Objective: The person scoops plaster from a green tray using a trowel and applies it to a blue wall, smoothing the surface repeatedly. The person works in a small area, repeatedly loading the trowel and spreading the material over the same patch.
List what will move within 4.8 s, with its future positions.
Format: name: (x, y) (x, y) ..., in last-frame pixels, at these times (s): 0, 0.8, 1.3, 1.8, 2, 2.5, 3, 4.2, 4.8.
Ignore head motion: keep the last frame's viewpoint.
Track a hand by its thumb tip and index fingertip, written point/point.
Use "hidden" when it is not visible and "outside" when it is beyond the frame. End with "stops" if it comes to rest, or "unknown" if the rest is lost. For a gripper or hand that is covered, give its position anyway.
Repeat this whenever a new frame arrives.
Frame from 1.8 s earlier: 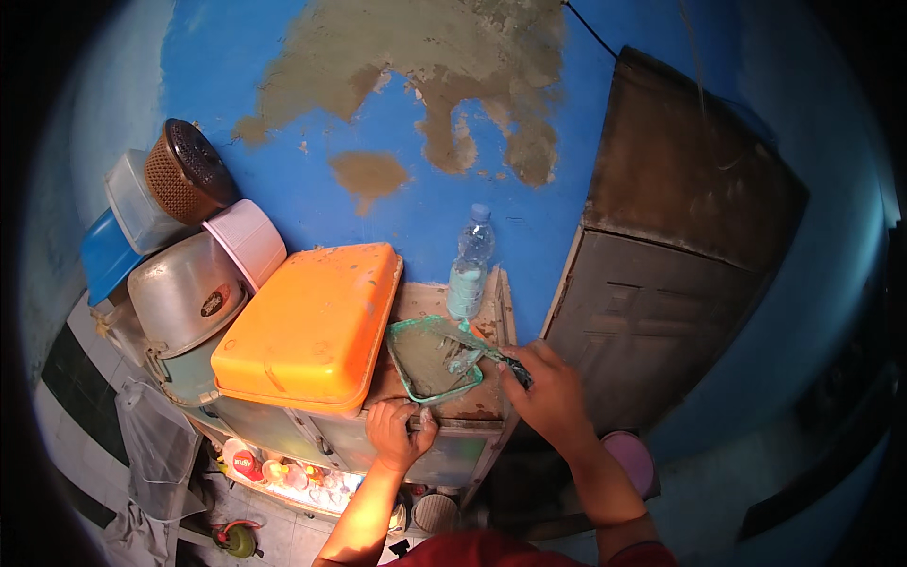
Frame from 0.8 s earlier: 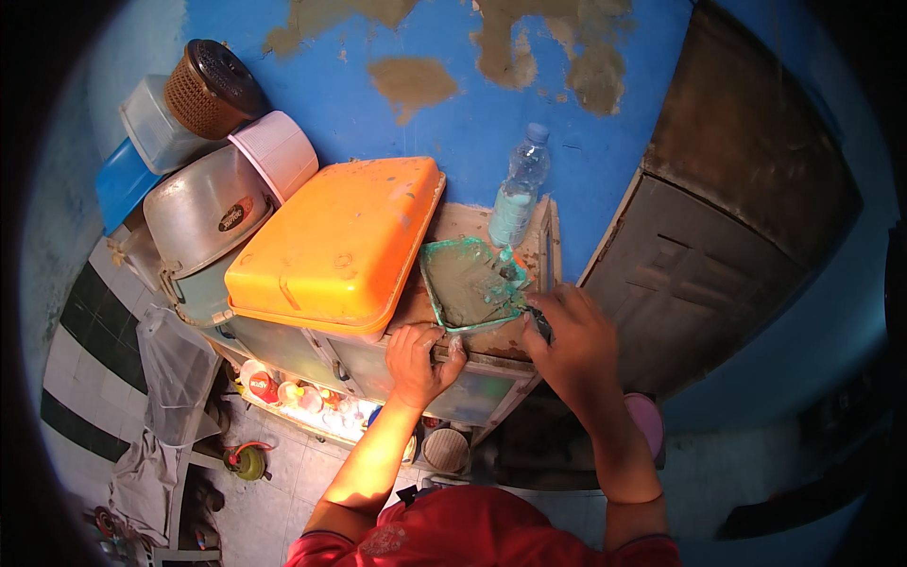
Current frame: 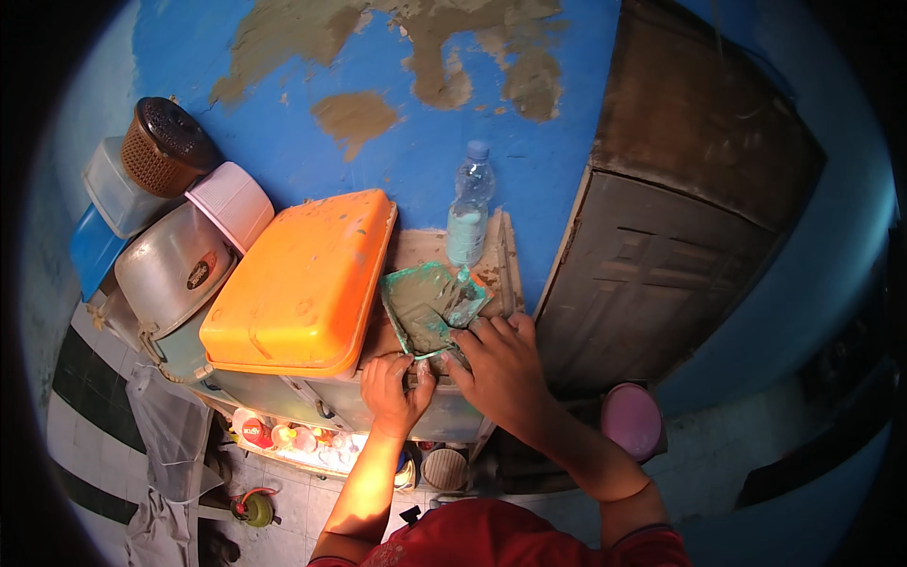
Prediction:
putty trowel with dark green handle: (445, 337) (453, 337) (481, 327) (489, 316) (491, 296) (479, 282) (478, 284) (468, 301) (464, 297)
left hand: (421, 363)/(408, 357) (421, 364)/(408, 356) (429, 368)/(417, 354) (428, 369)/(416, 357) (432, 375)/(418, 362) (435, 384)/(419, 368) (438, 385)/(417, 367) (431, 378)/(416, 365) (432, 380)/(418, 363)
right hand: (454, 358)/(459, 335) (463, 353)/(463, 334) (497, 342)/(490, 317) (528, 325)/(512, 306) (537, 292)/(516, 277) (518, 272)/(491, 262) (514, 276)/(489, 266) (506, 290)/(480, 277) (501, 286)/(476, 273)

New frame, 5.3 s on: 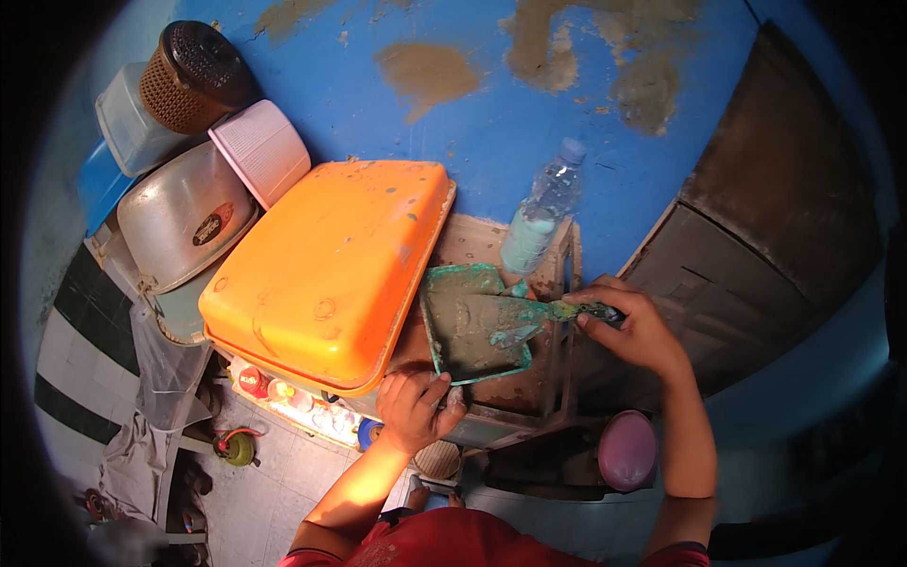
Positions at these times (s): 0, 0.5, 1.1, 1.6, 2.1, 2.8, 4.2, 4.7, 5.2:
putty trowel with dark green handle: (543, 310) (570, 324) (583, 325) (677, 250) (657, 192) (651, 151) (662, 145) (661, 148) (672, 129)
right hand: (583, 324)/(571, 298) (602, 347)/(602, 323) (620, 353)/(624, 331) (701, 278)/(704, 261) (689, 204)/(695, 202) (679, 132)/(687, 129) (688, 131)/(696, 132) (690, 135)/(697, 136) (700, 120)/(706, 122)

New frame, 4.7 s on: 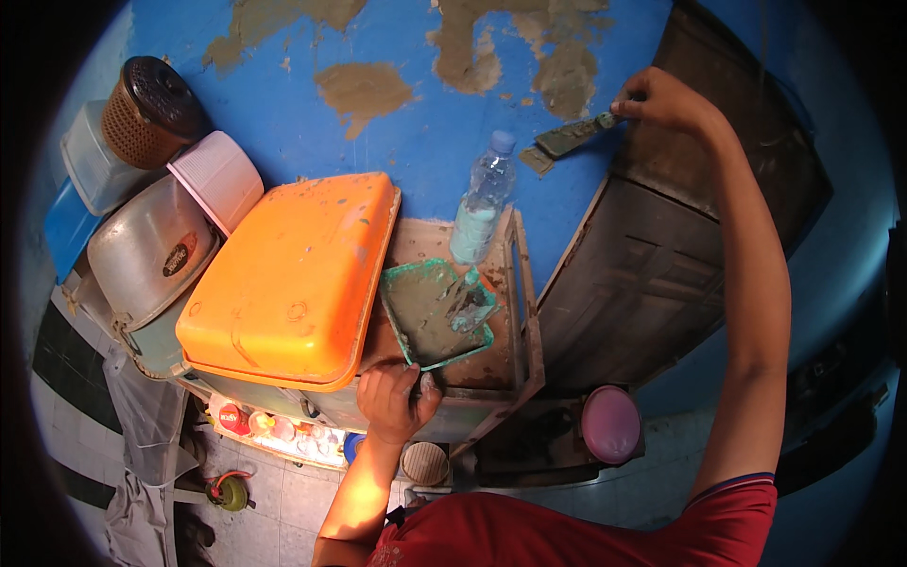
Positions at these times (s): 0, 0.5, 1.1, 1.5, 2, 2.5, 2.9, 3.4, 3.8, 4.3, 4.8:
putty trowel with dark green handle: (588, 128) (596, 108) (592, 118) (599, 118) (590, 130) (605, 113) (578, 107) (617, 147) (495, 302) (478, 315) (479, 301)
right hand: (614, 111)/(621, 112) (622, 96)/(628, 98) (617, 102)/(625, 101) (624, 103)/(630, 101) (618, 113)/(623, 112) (640, 109)/(641, 115) (613, 109)/(608, 116) (653, 167)/(646, 161) (535, 311)/(526, 292) (516, 325)/(506, 306) (518, 314)/(505, 293)

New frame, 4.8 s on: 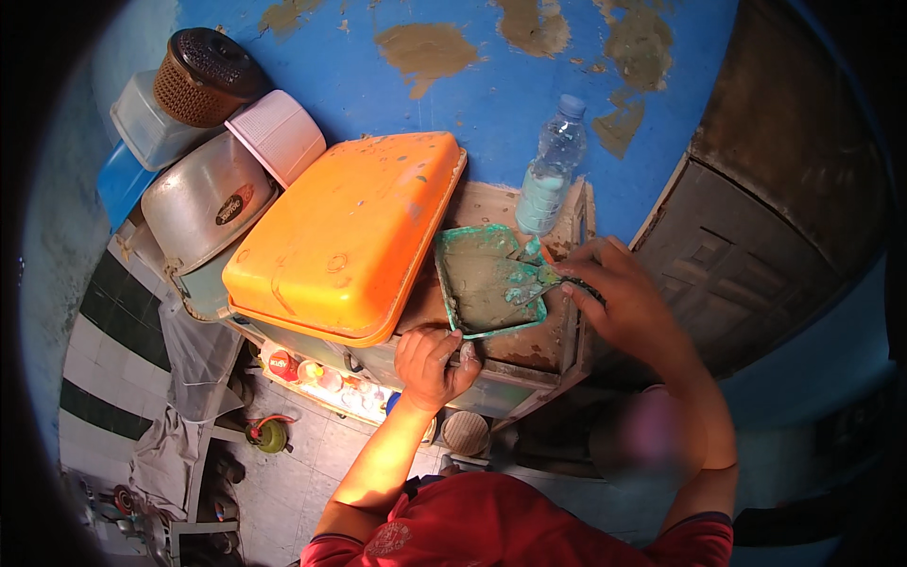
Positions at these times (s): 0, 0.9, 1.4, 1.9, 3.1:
putty trowel with dark green handle: (536, 274) (552, 281) (535, 254) (531, 280) (523, 283)
left hand: (469, 346)/(458, 333) (473, 349)/(459, 336) (469, 346)/(458, 333) (476, 344)/(462, 333) (487, 339)/(474, 325)
right hand: (575, 293)/(564, 269) (591, 287)/(582, 267) (571, 261)/(566, 241) (541, 296)/(542, 267) (546, 295)/(553, 270)

